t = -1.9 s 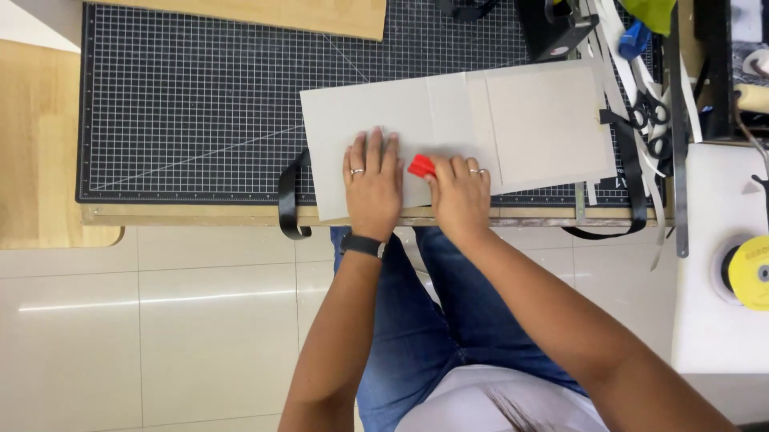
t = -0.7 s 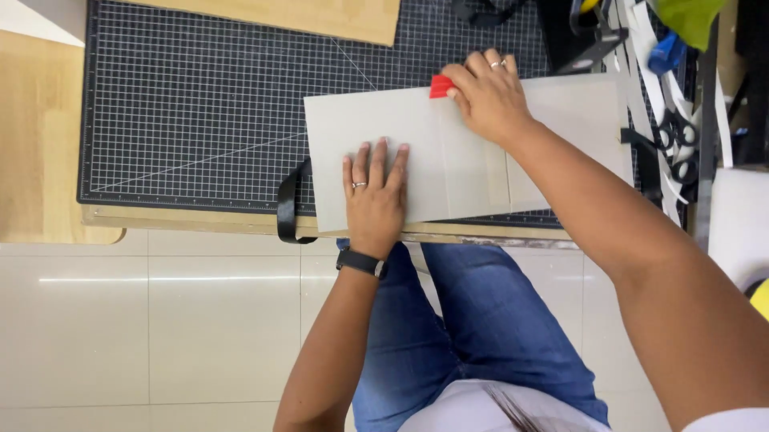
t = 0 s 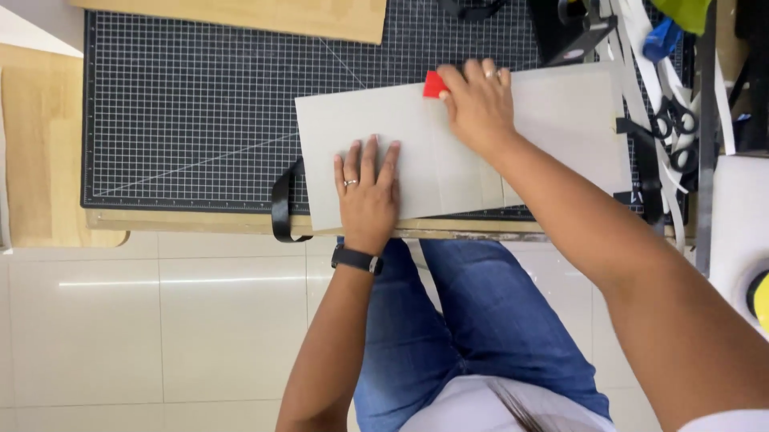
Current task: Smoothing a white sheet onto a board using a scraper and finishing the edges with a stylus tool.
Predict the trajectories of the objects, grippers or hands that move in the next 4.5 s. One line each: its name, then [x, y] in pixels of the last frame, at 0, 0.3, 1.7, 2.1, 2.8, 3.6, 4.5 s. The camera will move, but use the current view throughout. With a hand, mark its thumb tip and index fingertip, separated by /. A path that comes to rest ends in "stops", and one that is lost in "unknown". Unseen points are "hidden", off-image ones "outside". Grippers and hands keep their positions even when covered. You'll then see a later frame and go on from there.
red plastic scraper: [436, 85] [444, 158] [439, 105] [439, 95] [442, 138] [447, 191] [437, 85]
left hand: [393, 178]/[396, 146] [393, 175]/[395, 146] [394, 178]/[394, 148] [395, 177]/[394, 147] [396, 175]/[394, 147] [395, 175]/[394, 147] [395, 162]/[389, 142]
right hand: [445, 105]/[440, 86] [453, 165]/[450, 153] [450, 115]/[450, 98] [450, 105]/[445, 85] [451, 150]/[449, 136] [459, 197]/[457, 190] [436, 95]/[451, 98]

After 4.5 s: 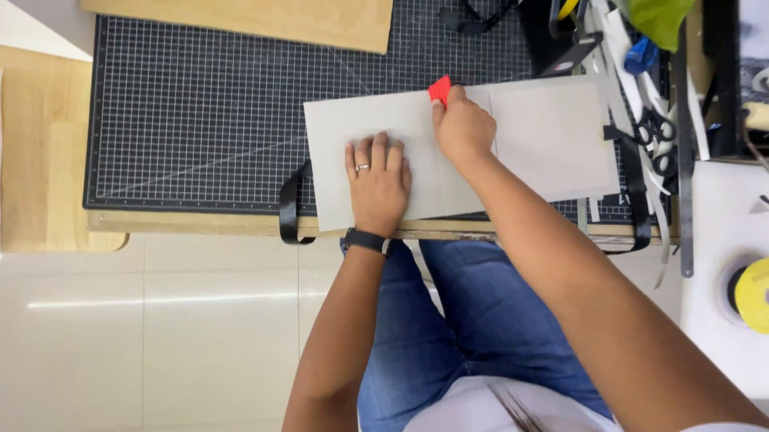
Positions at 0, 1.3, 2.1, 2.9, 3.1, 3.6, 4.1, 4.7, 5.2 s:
red plastic scraper: [441, 91] [462, 117] [448, 146] [463, 165] [441, 130] [444, 90] [444, 96] [446, 100] [456, 156]
right hand: [440, 101]/[454, 104] [453, 130]/[471, 130] [440, 159]/[455, 163] [466, 180]/[470, 162] [448, 140]/[449, 128] [450, 99]/[443, 72] [438, 104]/[454, 108] [440, 111]/[455, 114] [446, 166]/[464, 172]

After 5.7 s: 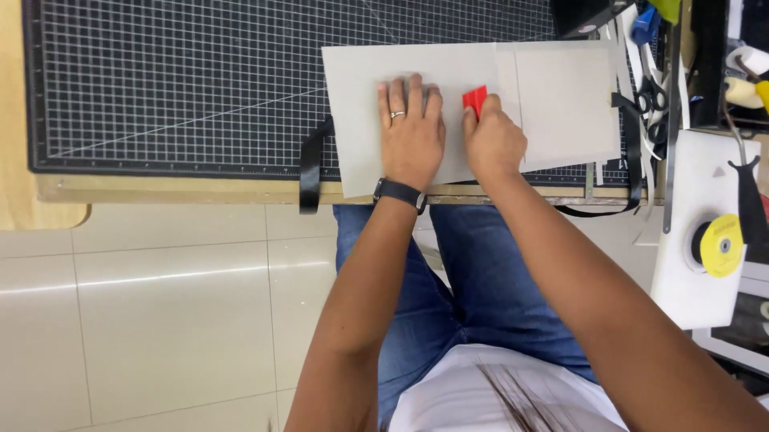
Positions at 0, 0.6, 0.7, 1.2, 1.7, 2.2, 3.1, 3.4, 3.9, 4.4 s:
red plastic scraper: [475, 101] [466, 24] [466, 25] [474, 137] [468, 99] [485, 54] [566, 100] stops
left hand: [440, 114]/[433, 89] [439, 118]/[434, 88] [438, 115]/[432, 84] [439, 115]/[435, 90] [440, 116]/[437, 90] [441, 123]/[449, 97] [479, 73]/[508, 53] [475, 64]/[509, 47] [477, 52]/[494, 46] [483, 59]/[502, 55]
right hand: [471, 109]/[485, 118] [461, 32]/[478, 34] [458, 29]/[481, 29] [483, 145]/[486, 128] [482, 109]/[480, 94] [495, 64]/[497, 46] outside outside/[765, 124] outside outside

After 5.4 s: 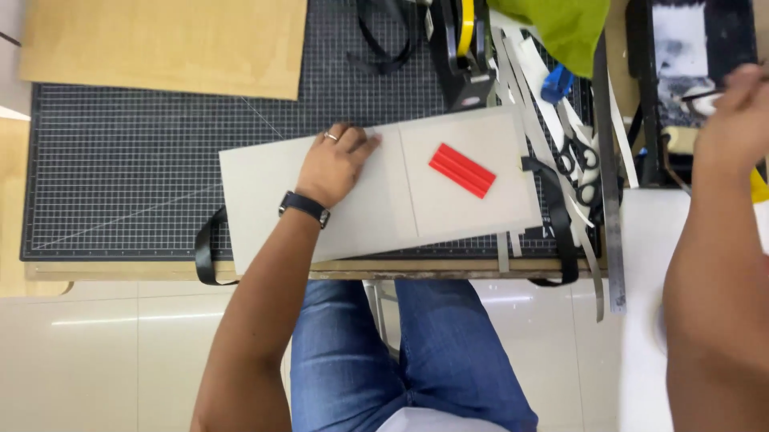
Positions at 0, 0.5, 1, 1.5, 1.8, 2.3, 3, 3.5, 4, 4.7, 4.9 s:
red plastic scraper: [461, 170] [461, 170] [461, 170] [461, 170] [461, 170] [461, 170] [452, 165] [417, 186] [390, 132] [393, 140] [396, 143]
thin dark brush-like stylus: [709, 94] [447, 132] [439, 130] [436, 121] [442, 130] [461, 149] [486, 174] [439, 199] [407, 134] [407, 139] [410, 141]
white board with black ribbons: [384, 190] [384, 190] [384, 190] [384, 190] [384, 190] [384, 190] [384, 190] [373, 208] stops
left hand: [359, 153]/[378, 135] [364, 153]/[374, 145] [361, 151]/[365, 147] [358, 154]/[363, 149] [358, 156]/[361, 150] [356, 156]/[363, 146] [377, 176]/[382, 146] [353, 190]/[348, 153] [344, 189]/[336, 155] stops
right hand: [754, 72]/[734, 77] [437, 123]/[426, 130] [431, 119]/[420, 126] [428, 113]/[415, 120] [436, 124]/[424, 131] [458, 141]/[446, 148] [459, 177]/[471, 179] [417, 201]/[427, 207] [385, 152]/[398, 162] [400, 152]/[400, 161] [398, 152]/[400, 160]

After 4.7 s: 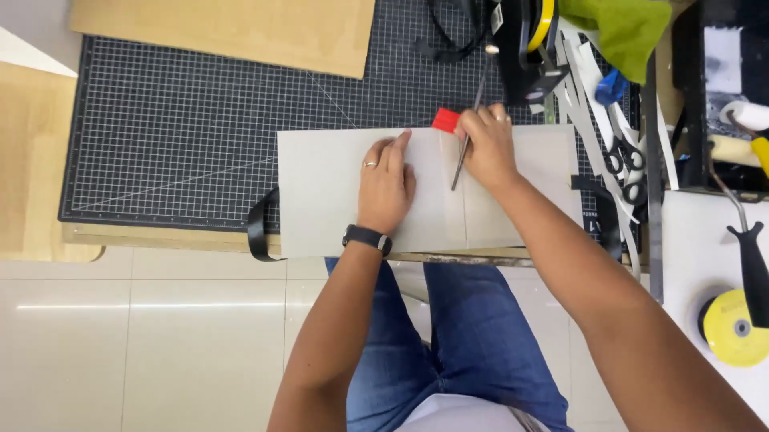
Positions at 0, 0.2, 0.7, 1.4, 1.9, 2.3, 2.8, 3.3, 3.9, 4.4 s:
red plastic scraper: [449, 121] [451, 124] [453, 137] outside outside [595, 138] [535, 156] [533, 157] [526, 158] [450, 146]
thin dark brush-like stylus: [473, 118] [475, 120] [471, 136] [732, 139] [757, 34] [604, 165] [552, 179] [552, 178] [550, 175] [471, 152]
green cloth: [621, 29] [621, 29] [621, 29] outside outside outside [423, 105] [431, 81] [419, 34] [415, 69]
left hand: [407, 166]/[407, 129] [408, 165]/[407, 128] [405, 163]/[405, 127] [593, 30]/outside outside/[674, 21] outside [425, 164]/[430, 157] [442, 128]/[439, 112] [427, 34]/[436, 16] [403, 171]/[409, 145]
right hand: [461, 131]/[465, 139] [459, 131]/[464, 138] [462, 145]/[467, 151] [705, 119]/[710, 138] [733, 12]/[732, 40] [576, 152]/[587, 167] [533, 166]/[545, 181] [528, 168]/[541, 182] [518, 175]/[536, 178] [453, 159]/[461, 167]

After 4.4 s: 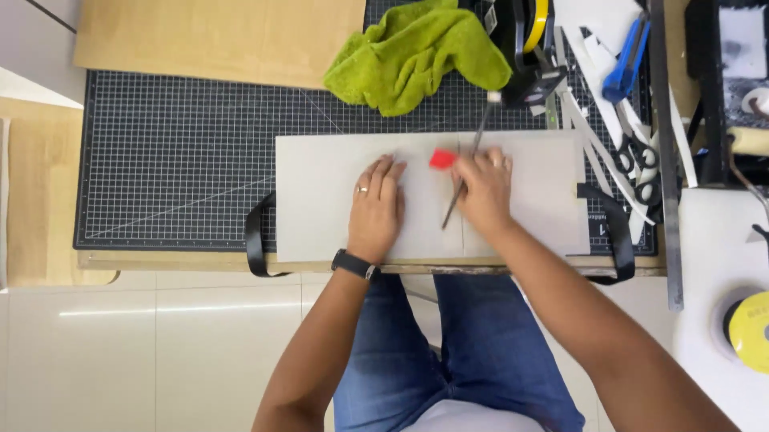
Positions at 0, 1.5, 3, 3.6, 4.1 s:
red plastic scraper: [446, 160] [458, 259] [556, 193] stops
thin dark brush-like stylus: [470, 162] [483, 254] [558, 290] [535, 301] [519, 290]
left hand: [399, 186]/[404, 161] [403, 193]/[411, 174] [443, 240]/[458, 231] [448, 258]/[483, 240] [431, 259]/[461, 219]
right hand: [452, 170]/[460, 178] [467, 260]/[480, 269] [536, 286]/[532, 288] [508, 303]/[507, 304] [504, 291]/[497, 287]

